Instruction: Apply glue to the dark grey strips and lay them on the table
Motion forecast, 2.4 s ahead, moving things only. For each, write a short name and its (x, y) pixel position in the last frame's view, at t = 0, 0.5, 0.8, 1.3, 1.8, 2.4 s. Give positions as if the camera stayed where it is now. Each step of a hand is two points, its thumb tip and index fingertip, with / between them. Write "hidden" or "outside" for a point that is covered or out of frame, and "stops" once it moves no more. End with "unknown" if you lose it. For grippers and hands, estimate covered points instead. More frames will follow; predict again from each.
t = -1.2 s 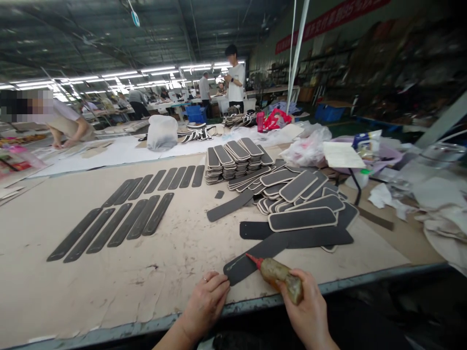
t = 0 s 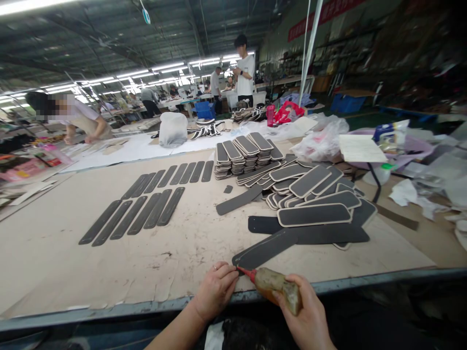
glue bottle with red nozzle: (274, 285) (310, 280) (321, 266) (313, 263) (326, 258) (332, 262)
right hand: (280, 290)/(286, 280) (315, 286)/(324, 277) (324, 272)/(337, 267) (316, 268)/(328, 262) (327, 263)/(340, 259) (333, 268)/(347, 263)

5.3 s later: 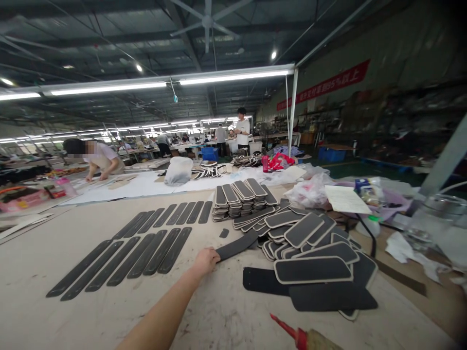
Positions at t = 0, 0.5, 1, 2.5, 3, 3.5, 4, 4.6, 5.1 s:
glue bottle with red nozzle: hidden hidden outside (287, 344) (311, 335) outside outside outside (304, 344)
dark grey strip: (238, 246) (238, 245) (242, 283) (247, 318) stops
left hand: (217, 258)/(219, 262) (221, 255)/(217, 259) (220, 321)/(223, 325) outside outside outside outside outside outside

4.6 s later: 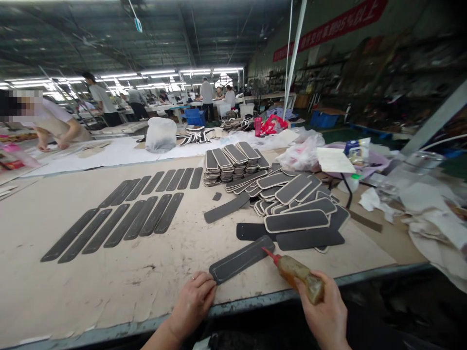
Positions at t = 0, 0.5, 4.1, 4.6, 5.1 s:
glue bottle with red nozzle: (298, 275) (288, 271) hidden hidden hidden
dark grey strip: (242, 260) (242, 259) (185, 208) stops
dark grey strip: (226, 208) (226, 208) (234, 205) (233, 205) (264, 277)
left hand: (214, 286)/(220, 287) (213, 284)/(217, 291) (213, 219)/(213, 219) (209, 215)/(211, 216) (222, 291)/(230, 289)
right hand: (299, 280)/(310, 272) (290, 276)/(299, 269) unknown

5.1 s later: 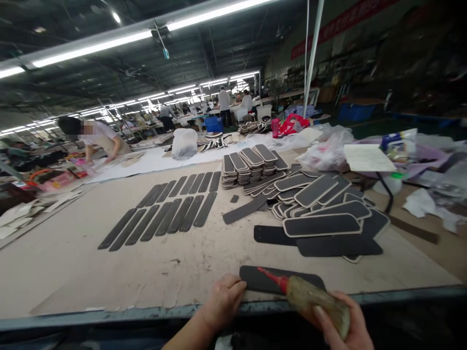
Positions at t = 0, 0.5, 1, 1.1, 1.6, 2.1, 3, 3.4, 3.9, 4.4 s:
glue bottle with red nozzle: hidden (278, 298) (325, 301) (338, 306) (354, 309) (280, 301) (350, 314) (301, 316) (339, 313) (347, 307)

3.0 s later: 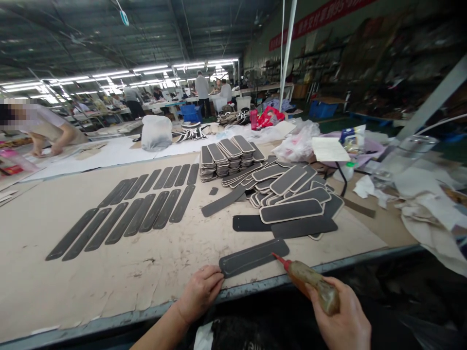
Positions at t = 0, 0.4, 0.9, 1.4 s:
glue bottle with red nozzle: (311, 283) (272, 292) (303, 283) (309, 277)
right hand: (310, 287)/(322, 280) (280, 298)/(286, 287) (303, 287)/(314, 279) (311, 282)/(321, 275)

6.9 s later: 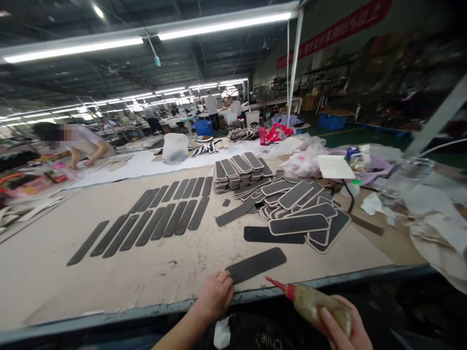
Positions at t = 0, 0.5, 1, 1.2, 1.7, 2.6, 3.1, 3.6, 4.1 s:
glue bottle with red nozzle: (320, 307) (255, 283) (269, 277) (284, 270) (304, 265) (260, 290) (302, 274) (270, 281) (289, 271)
right hand: (323, 312)/(331, 298) (260, 289)/(263, 279) (273, 281)/(278, 273) (287, 274)/(294, 268) (304, 267)/(315, 263) (264, 291)/(268, 283) (303, 275)/(313, 271) (274, 283)/(278, 276) (292, 274)/(299, 269)

